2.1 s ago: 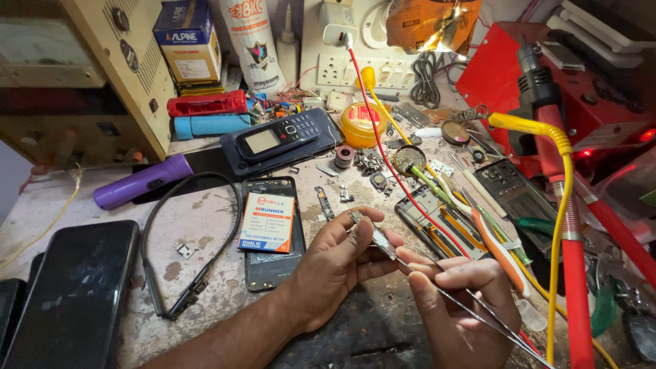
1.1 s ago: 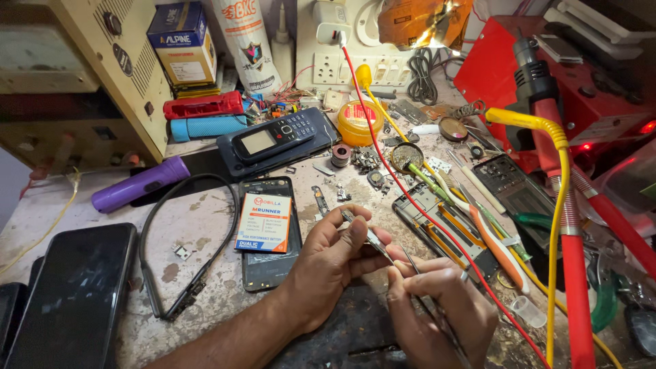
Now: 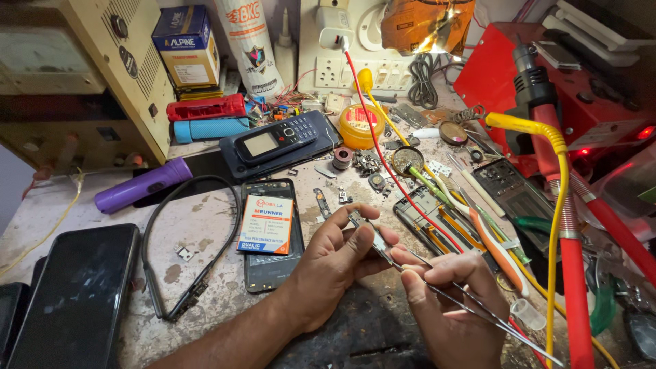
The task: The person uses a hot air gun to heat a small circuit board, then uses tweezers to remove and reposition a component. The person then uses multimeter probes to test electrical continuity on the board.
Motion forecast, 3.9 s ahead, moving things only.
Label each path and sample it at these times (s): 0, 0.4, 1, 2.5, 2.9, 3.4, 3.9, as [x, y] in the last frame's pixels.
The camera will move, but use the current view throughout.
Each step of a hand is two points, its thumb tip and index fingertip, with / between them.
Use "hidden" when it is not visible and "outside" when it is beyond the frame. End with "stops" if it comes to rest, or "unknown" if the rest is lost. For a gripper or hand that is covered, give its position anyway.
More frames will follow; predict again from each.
long metal tweezers: [475, 306] [482, 292] [467, 314] [437, 312] [438, 309] [437, 313] [500, 226]
left hand: [366, 226]/[378, 216] [364, 226]/[377, 222] [362, 223]/[370, 220] [365, 226]/[374, 219] [366, 224]/[382, 219] [377, 235]/[391, 230] [364, 218]/[370, 200]
right hand: [409, 277]/[431, 277] [416, 269]/[431, 268] [398, 268]/[418, 277] [392, 268]/[412, 274] [393, 269]/[418, 278] [404, 265]/[413, 256] [470, 189]/[472, 178]

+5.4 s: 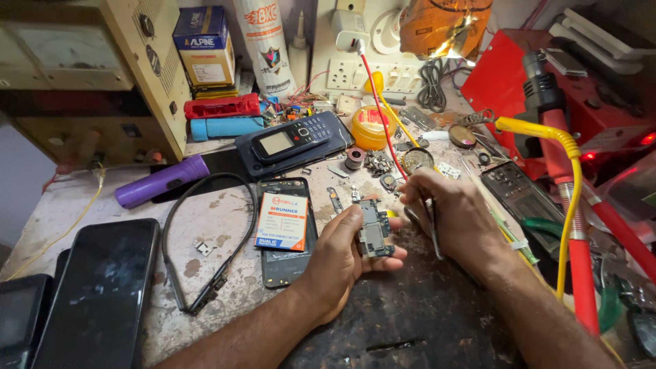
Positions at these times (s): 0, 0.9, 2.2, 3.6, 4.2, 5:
small phone circuit board: [374, 229] [382, 232] [389, 229] stops
long metal tweezers: [432, 220] [487, 286] [481, 248] [481, 249] [491, 259] [483, 267]
small metal shield cover: hidden [381, 240] [392, 236] stops
left hand: [354, 207]/[384, 202] [373, 213]/[380, 191] [380, 228]/[383, 194] [382, 230]/[379, 193] [385, 229]/[382, 195] [381, 225]/[378, 195]
right hand: [410, 199]/[409, 192] [439, 258]/[452, 241] [443, 244]/[440, 243] [445, 244]/[441, 243] [448, 244]/[448, 237] [437, 262]/[441, 240]

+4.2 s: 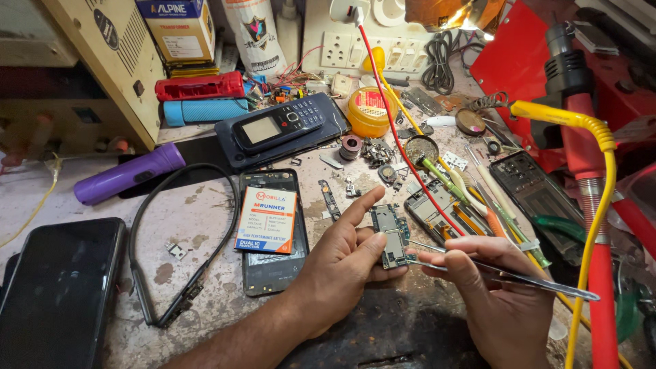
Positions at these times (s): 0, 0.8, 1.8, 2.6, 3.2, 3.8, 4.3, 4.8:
small phone circuit board: [390, 235] [386, 233] [388, 241] [390, 247] [392, 250] [392, 252] [394, 253] [401, 256]
long metal tweezers: [502, 274] [493, 283] [474, 313] [472, 317] [486, 319] [490, 318] [494, 304] [510, 293]
small metal shield cover: [393, 243] [389, 241] [389, 249] [390, 253] [391, 256] [390, 258] [393, 258] [404, 253]
left hand: [382, 236]/[380, 194] [377, 231]/[375, 194] [376, 236]/[380, 203] [379, 238]/[390, 208] [381, 243]/[394, 212] stops
right hand: [454, 254]/[453, 245] [440, 274]/[445, 248] [417, 295]/[428, 266] [420, 306]/[419, 283] [420, 302]/[425, 280] [421, 301]/[425, 282] [426, 288]/[433, 270] [441, 271]/[448, 259]

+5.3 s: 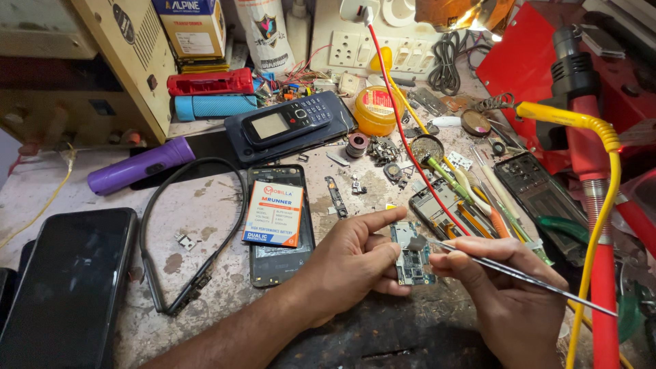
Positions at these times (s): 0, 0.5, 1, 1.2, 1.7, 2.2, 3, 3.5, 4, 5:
small phone circuit board: [411, 253] [401, 246] [366, 215] [364, 215] [368, 216] [382, 221] [395, 250] [410, 228] [386, 208] [394, 215]
long metal tweezers: [523, 277] [529, 248] [461, 245] [453, 246] [496, 237] [464, 276] [483, 285] [500, 266] [500, 283] [489, 287]
small metal shield cover: [417, 243] [406, 230] [396, 218] [395, 212] [393, 217] hidden hidden hidden hidden hidden
left hand: [401, 248]/[406, 214] [387, 244]/[395, 212] [357, 218]/[355, 185] [356, 218]/[353, 187] [357, 220]/[359, 187] [369, 218]/[373, 190] [402, 261]/[407, 222] [422, 277]/[407, 202] [368, 198]/[374, 170] [378, 205]/[396, 181]
right hand: [459, 257]/[460, 246] [484, 230]/[479, 226] [417, 234]/[418, 218] [409, 238]/[413, 220] [436, 224]/[440, 212] [426, 243]/[429, 225] [430, 249]/[435, 229] [440, 239]/[446, 224] [452, 234]/[443, 207] [436, 262]/[463, 255]

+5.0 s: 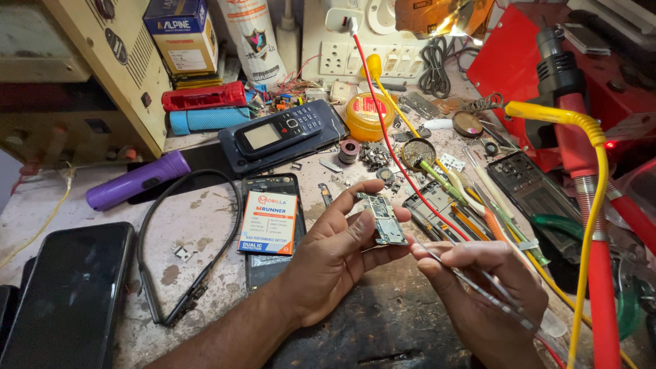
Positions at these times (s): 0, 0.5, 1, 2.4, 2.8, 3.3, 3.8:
small phone circuit board: [382, 219] [384, 219] [384, 222] [391, 227] [395, 224] [408, 222] [405, 219]
long metal tweezers: [478, 287] [480, 299] [463, 307] hidden hidden outside hidden
left hand: [366, 210]/[385, 186] [368, 214]/[383, 176] [373, 219]/[382, 189] [387, 227]/[390, 195] [390, 227]/[392, 187] [396, 223]/[402, 186] [396, 219]/[399, 181]
right hand: [426, 264]/[452, 256] [417, 274]/[424, 258] [410, 271]/[413, 256] [569, 268]/[564, 265] outside outside [593, 226]/[590, 214]

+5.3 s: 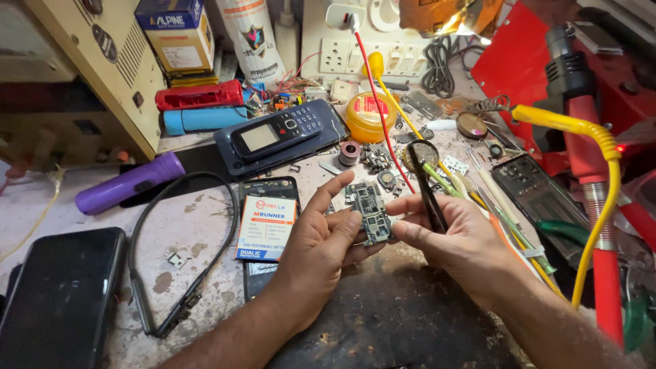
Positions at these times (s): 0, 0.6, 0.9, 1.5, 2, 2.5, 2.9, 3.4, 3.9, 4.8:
small phone circuit board: [369, 212] [388, 210] [389, 211] [386, 212] [389, 209] [385, 210] [382, 211] [388, 208] [373, 223] [371, 217]
long metal tweezers: [428, 195] [434, 182] [436, 182] [430, 185] [434, 180] [435, 178] [434, 178] [442, 188] [474, 173] [469, 187]
left hand: [357, 214]/[353, 176] [367, 229]/[372, 199] [369, 228]/[372, 199] [365, 228]/[372, 197] [344, 209]/[352, 185] [359, 217]/[367, 198] [357, 216]/[366, 197] [384, 240]/[380, 181] [360, 219]/[369, 186] [382, 231]/[367, 182]
right hand: [399, 227]/[389, 213] [407, 208]/[397, 190] [410, 209]/[399, 193] [402, 213]/[397, 192] [410, 208]/[403, 190] [419, 203]/[403, 194] [417, 205]/[402, 198] [408, 217]/[406, 203] [478, 176]/[431, 194] [433, 201]/[423, 181]

